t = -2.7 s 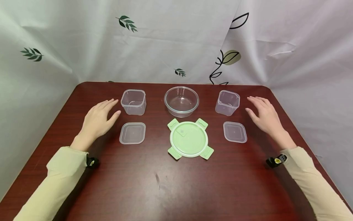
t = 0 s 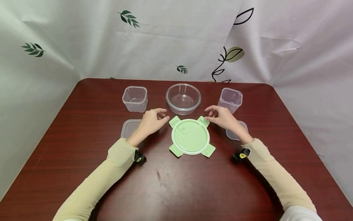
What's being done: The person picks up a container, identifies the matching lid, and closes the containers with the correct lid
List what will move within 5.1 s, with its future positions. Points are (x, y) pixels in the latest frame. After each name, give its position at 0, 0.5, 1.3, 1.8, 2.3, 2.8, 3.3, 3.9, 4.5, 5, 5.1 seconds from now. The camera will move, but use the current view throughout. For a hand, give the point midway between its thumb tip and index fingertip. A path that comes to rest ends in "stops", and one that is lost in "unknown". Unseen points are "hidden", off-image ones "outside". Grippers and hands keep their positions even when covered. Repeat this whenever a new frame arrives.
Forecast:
round green lid with four tabs: (191, 136) (191, 136) (191, 136) (191, 137) (191, 136) (192, 135) (192, 133) (192, 125) (193, 113) (192, 104) (191, 102)
left hand: (164, 113) (170, 116) (171, 118) (171, 119) (172, 118) (173, 117) (174, 114) (174, 107) (176, 99) (176, 95) (176, 94)
right hand: (204, 115) (202, 118) (201, 120) (201, 120) (201, 118) (201, 115) (203, 112) (206, 105) (211, 99) (214, 94) (214, 94)

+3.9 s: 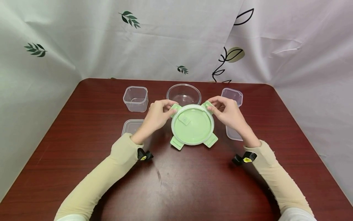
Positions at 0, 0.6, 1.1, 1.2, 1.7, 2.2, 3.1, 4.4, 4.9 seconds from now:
round green lid with four tabs: (192, 125) (193, 113) (192, 103) (192, 101) (191, 93) (189, 91) (187, 94) (185, 96) (185, 96)
left hand: (175, 107) (176, 99) (176, 94) (176, 94) (173, 94) (172, 97) (174, 104) (173, 111) (172, 110)
right hand: (206, 105) (211, 98) (214, 94) (214, 94) (211, 93) (209, 96) (205, 101) (200, 106) (200, 106)

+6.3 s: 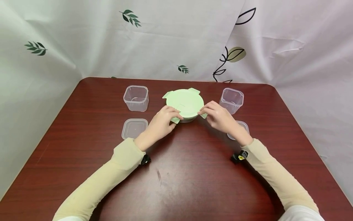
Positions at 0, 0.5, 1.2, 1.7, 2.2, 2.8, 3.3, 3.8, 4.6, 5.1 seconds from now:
left hand: (176, 121) (177, 112) (169, 108) (169, 108) (179, 103) unknown
right hand: (202, 114) (198, 115) (198, 100) (198, 100) (198, 100) (195, 92) (187, 91) stops

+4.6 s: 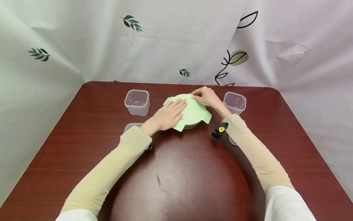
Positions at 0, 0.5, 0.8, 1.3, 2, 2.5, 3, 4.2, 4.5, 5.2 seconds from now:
right hand: (190, 95) (190, 95) (190, 94) (190, 95) (196, 106) (197, 122) (197, 126) (194, 126) (193, 125) (193, 116)

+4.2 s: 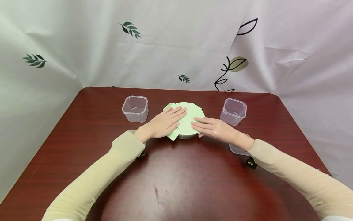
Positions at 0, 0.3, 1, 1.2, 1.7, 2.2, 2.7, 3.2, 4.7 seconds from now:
right hand: (193, 133) (193, 132) (192, 123) (191, 114) (187, 113) unknown

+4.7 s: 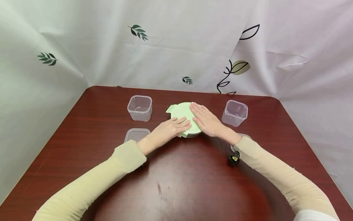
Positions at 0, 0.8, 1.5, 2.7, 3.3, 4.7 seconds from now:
left hand: (183, 132) (184, 129) (180, 115) (177, 108) stops

